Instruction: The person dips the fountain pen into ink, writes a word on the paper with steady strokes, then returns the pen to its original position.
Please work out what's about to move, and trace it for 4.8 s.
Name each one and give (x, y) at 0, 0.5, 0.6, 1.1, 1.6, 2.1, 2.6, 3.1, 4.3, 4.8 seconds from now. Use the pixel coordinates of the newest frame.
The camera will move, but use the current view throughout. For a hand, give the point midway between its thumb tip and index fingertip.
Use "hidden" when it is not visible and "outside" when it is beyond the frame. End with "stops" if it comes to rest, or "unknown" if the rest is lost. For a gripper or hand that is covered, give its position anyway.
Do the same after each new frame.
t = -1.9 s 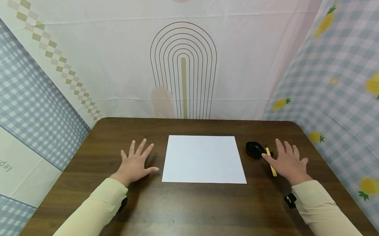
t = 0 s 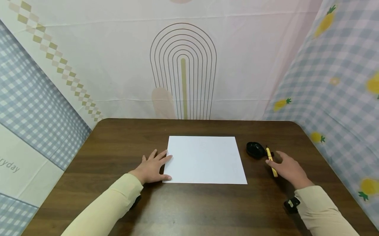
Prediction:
yellow fountain pen: (271, 162) (271, 162) (271, 162) (271, 162) (272, 162) (272, 162) (272, 162) (271, 160) (266, 158) (265, 157)
right hand: (274, 156) (274, 158) (274, 158) (273, 161) (272, 164) (273, 165) (273, 165) (273, 164) (268, 160) (268, 160)

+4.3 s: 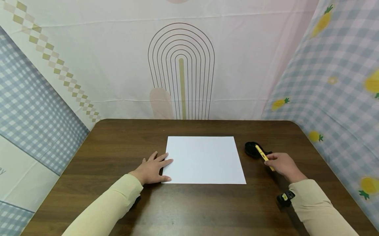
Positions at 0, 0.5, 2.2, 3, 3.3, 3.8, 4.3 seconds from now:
yellow fountain pen: (265, 157) (264, 157) (266, 154) (266, 151) (266, 150) (264, 149) (263, 146)
right hand: (267, 160) (267, 160) (269, 155) (269, 151) (268, 150) (266, 148) (262, 145)

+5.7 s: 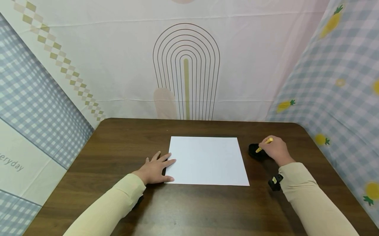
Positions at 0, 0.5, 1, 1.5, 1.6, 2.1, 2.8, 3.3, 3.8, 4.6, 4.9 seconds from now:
yellow fountain pen: (265, 146) (267, 141) (263, 140) (257, 138) (256, 138) (248, 137) (240, 138) (233, 139) (227, 140) (219, 141) (216, 141)
right hand: (263, 145) (266, 140) (262, 138) (256, 136) (255, 136) (248, 135) (239, 136) (232, 137) (227, 138) (219, 139) (216, 139)

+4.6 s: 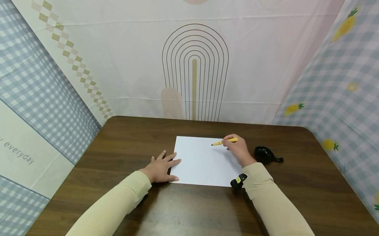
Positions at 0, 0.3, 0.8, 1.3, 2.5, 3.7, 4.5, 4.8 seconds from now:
yellow fountain pen: (224, 142) (222, 142) (218, 143) (214, 142) (210, 146) (217, 145) (223, 146) (225, 146)
right hand: (224, 140) (221, 140) (217, 141) (214, 141) (210, 144) (218, 145) (223, 145) (225, 145)

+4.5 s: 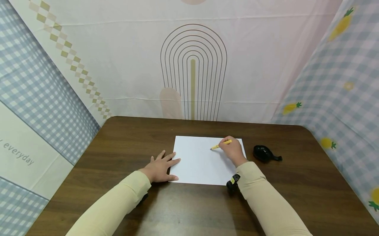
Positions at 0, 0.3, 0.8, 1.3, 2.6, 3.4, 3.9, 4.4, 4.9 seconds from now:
yellow fountain pen: (221, 145) (223, 145) (227, 145) (230, 145) (235, 145) (232, 142) (229, 140) (227, 138) (224, 139)
right hand: (222, 144) (224, 144) (228, 144) (231, 144) (236, 144) (232, 140) (230, 138) (227, 137) (224, 137)

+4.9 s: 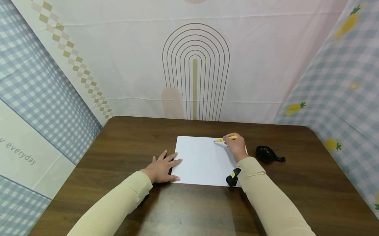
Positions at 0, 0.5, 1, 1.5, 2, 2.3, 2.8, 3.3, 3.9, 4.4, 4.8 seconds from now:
yellow fountain pen: (226, 139) (225, 140) (225, 140) (225, 141) (224, 143) (224, 145) (223, 147) (222, 148) (221, 150) (220, 152) (219, 153)
right hand: (226, 137) (225, 138) (225, 139) (225, 140) (225, 142) (225, 143) (224, 145) (223, 147) (222, 148) (221, 151) (220, 152)

